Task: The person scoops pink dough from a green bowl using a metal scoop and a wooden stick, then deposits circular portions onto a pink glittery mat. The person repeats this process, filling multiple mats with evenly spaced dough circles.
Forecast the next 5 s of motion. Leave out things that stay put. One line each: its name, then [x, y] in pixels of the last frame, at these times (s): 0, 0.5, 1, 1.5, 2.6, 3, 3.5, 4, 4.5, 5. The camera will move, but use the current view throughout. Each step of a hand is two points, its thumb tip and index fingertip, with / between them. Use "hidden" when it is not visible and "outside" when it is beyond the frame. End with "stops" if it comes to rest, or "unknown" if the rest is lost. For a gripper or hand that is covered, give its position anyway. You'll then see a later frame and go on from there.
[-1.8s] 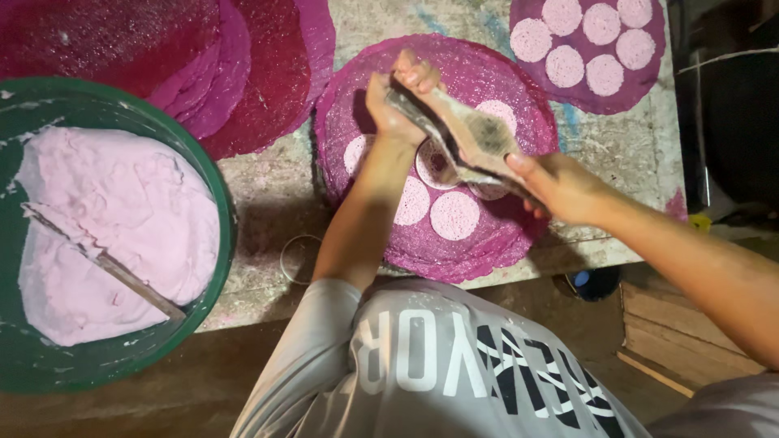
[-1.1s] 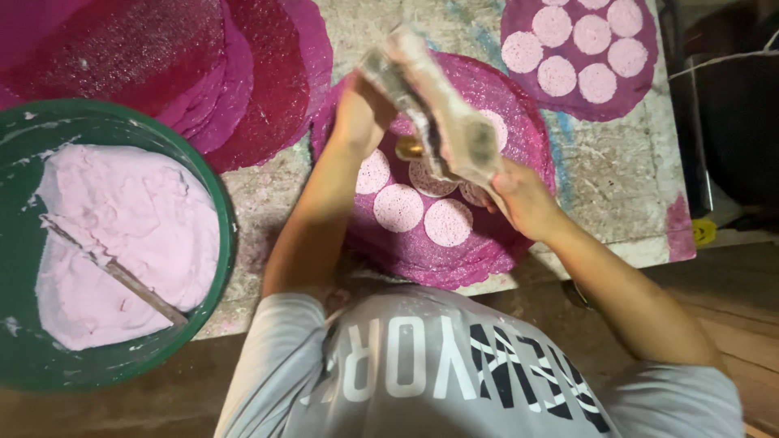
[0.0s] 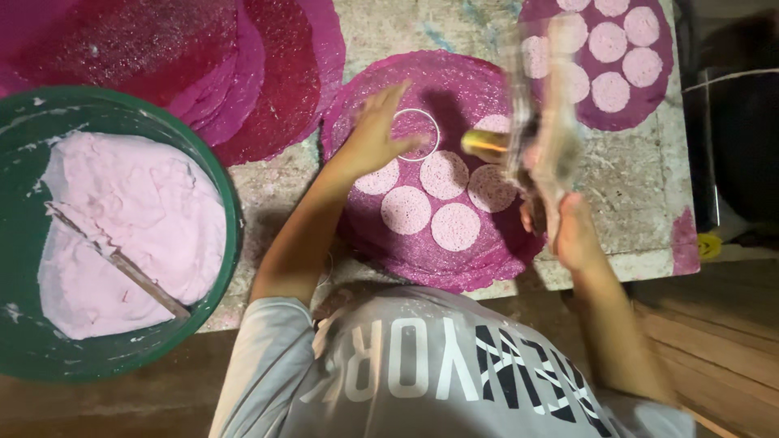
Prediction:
dough press with wooden handles and brass barrel: [539, 144] [412, 116] [415, 107] [440, 111] outside outside outside outside outside [35, 358]
flat wooden stick: [122, 263] [122, 263] [122, 263] [122, 263] [122, 263] [122, 263] [103, 231] [108, 299] [79, 321] [51, 392]
left hand: [435, 138]/[415, 72] [281, 54]/[320, 71] [305, 49]/[332, 69] [335, 41]/[360, 62] outside [29, 425]/[8, 395] outside outside [15, 382]/outside [51, 359]/[1, 342]
right hand: [576, 194]/[525, 189] [450, 121]/[472, 160] [452, 113]/[478, 131] [489, 118]/[498, 135] outside [58, 282]/outside [129, 247]/[107, 242] [113, 328]/[78, 331] [86, 351]/[67, 353] [83, 435]/[66, 427]

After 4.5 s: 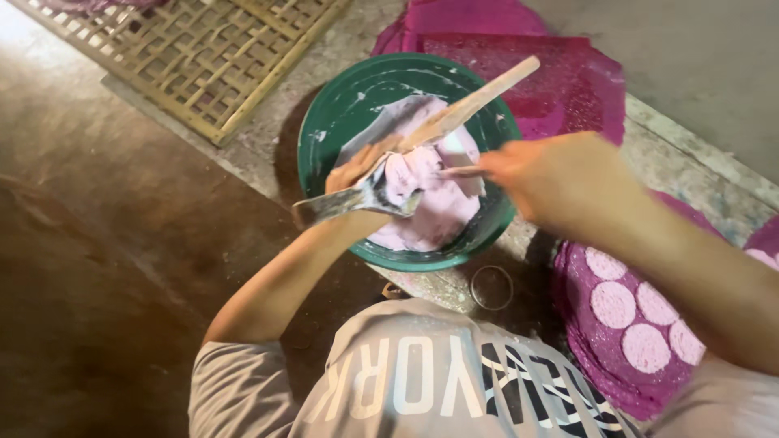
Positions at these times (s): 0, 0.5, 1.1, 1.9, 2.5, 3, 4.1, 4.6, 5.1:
dough press with wooden handles and brass barrel: [402, 168] [422, 173] [416, 166] [414, 167] [348, 117] [326, 85] [727, 337] outside outside
flat wooden stick: [460, 173] [461, 190] [449, 183] [430, 187] [412, 204] [411, 197] [432, 171] stops
round pink glittery mat: [645, 304] [645, 304] [645, 304] [645, 304] [645, 304] [645, 304] [645, 304] [626, 291] [638, 278]
left hand: [409, 177]/[399, 139] [425, 181]/[424, 152] [429, 195]/[426, 173] [434, 191]/[432, 161] [364, 134]/[346, 100] [346, 96]/[306, 63] [692, 359]/[704, 349] [631, 198]/[612, 173] [564, 249]/[555, 227]
right hand: [516, 182]/[484, 179] [525, 214]/[518, 204] [506, 203]/[502, 191] [455, 205]/[451, 185] [444, 222]/[426, 194] [444, 214]/[423, 182] [763, 377]/outside outside/[771, 371] outside/[736, 347]

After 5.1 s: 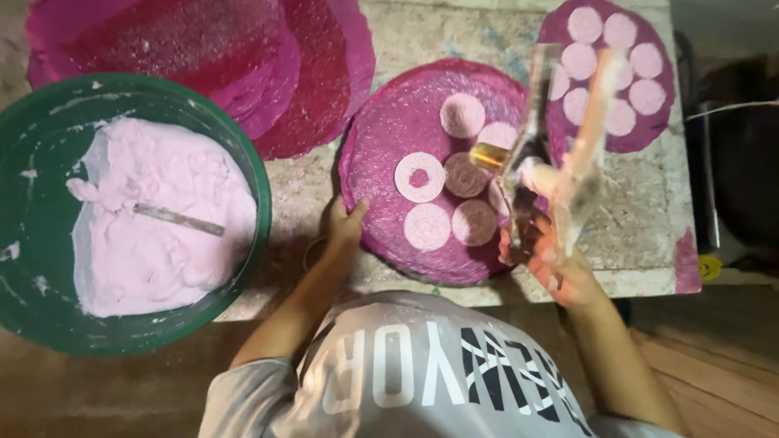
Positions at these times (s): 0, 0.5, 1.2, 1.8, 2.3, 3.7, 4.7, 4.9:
dough press with wooden handles and brass barrel: [545, 176] [465, 185] [451, 144] [567, 164] [616, 185] [426, 103] [421, 103] [421, 106]
white ring mold: [419, 178] [419, 178] [419, 178] [419, 178] [404, 136] [408, 148] stops
left hand: [366, 196]/[351, 175] [383, 100]/[427, 63] [375, 60]/[393, 62] [413, 209]/[426, 139] [409, 166]/[402, 90] [344, 35]/[354, 42] [339, 21]/[356, 28] [324, 32]/[361, 27]
right hand: [551, 254]/[517, 213] [532, 206]/[485, 229] [493, 170]/[486, 207] [638, 222]/[539, 171] [675, 258]/[581, 191] [463, 113]/[471, 148] [455, 115]/[460, 149] [464, 142]/[446, 144]

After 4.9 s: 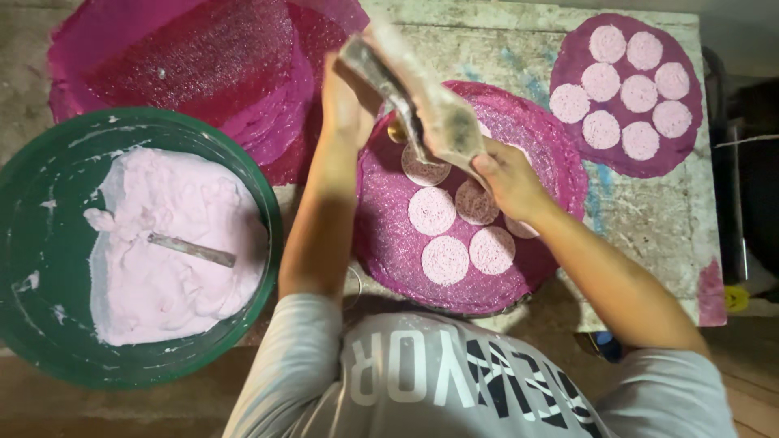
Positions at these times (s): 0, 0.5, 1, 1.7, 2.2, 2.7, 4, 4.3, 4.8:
dough press with wooden handles and brass barrel: [436, 122] [609, 185] [660, 225] [585, 194] [419, 167] [412, 159] outside outside [111, 342]
flat wooden stick: [185, 247] [185, 247] [185, 247] [185, 247] [185, 247] [185, 247] [185, 247] [185, 247] [159, 228]
white ring mold: [426, 162] [437, 162] [395, 194] [392, 188] [400, 199] stops
left hand: [341, 53]/[376, 46] [455, 187]/[427, 127] [407, 220]/[376, 153] [394, 176]/[357, 136] [284, 122]/[332, 131] [302, 120]/[335, 134] [355, 425]/[368, 391] outside [155, 373]/[151, 345]
right hand: [480, 158]/[462, 159] [637, 250]/[579, 209] [686, 284]/[627, 237] [617, 258]/[563, 231] [461, 160]/[478, 195] [446, 161]/[475, 183] outside/[389, 417] outside [167, 271]/[122, 234]

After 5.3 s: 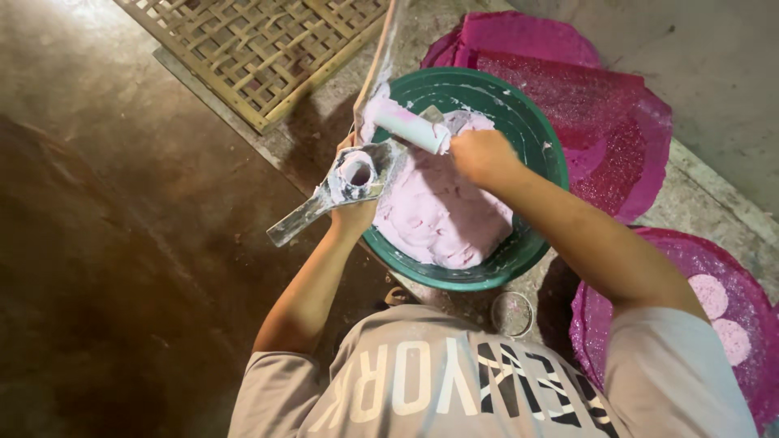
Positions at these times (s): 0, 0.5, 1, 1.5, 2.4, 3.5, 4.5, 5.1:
dough press with wooden handles and brass barrel: [363, 156] [349, 140] [444, 175] [435, 184] [410, 139] [581, 311] [723, 296] [701, 270]
flat wooden stick: [443, 128] [429, 202] [497, 181] [495, 203] [460, 193] [437, 195] stops
left hand: [384, 170]/[366, 136] [373, 144]/[349, 109] [451, 202]/[453, 159] [444, 201]/[449, 188] [416, 165]/[409, 121] [551, 294]/[572, 274] [693, 173]/[709, 190] [694, 141]/[722, 167]
right hand: [463, 155]/[461, 152] [463, 214]/[449, 204] [527, 194]/[525, 190] [575, 237]/[562, 218] [492, 233]/[484, 204] [664, 344]/[650, 302] [770, 344]/[699, 355] [737, 313]/[667, 320]

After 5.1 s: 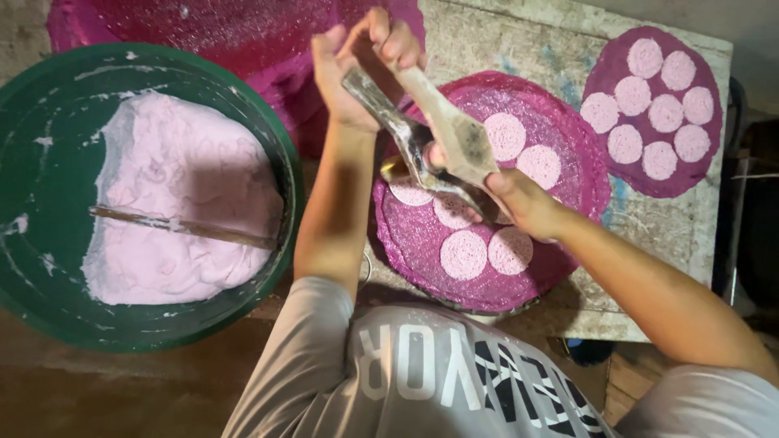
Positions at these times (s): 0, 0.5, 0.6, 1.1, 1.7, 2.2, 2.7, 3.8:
dough press with wooden handles and brass barrel: [444, 152] [351, 35] [331, 36] [340, 62] stops
white ring mold: [413, 181] [413, 181] [413, 181] [413, 181] [422, 170] [417, 165] [379, 198] [351, 248]
round pink glittery mat: [489, 191] [489, 191] [489, 191] [489, 191] [489, 191] [489, 191] [489, 191] [488, 170]
left hand: [331, 22]/[376, 40] [388, 183]/[380, 169] [383, 192]/[383, 169] [396, 177]/[395, 172] [397, 195]/[412, 168] [417, 193]/[403, 122] [393, 226]/[350, 160] [404, 203]/[389, 172]
right hand: [495, 173]/[466, 195] [373, 91]/[397, 68] [348, 86]/[381, 45] [488, 106]/[504, 77] [602, 238]/[611, 225] [631, 242]/[645, 234] [646, 248]/[656, 240] [579, 144]/[585, 142]

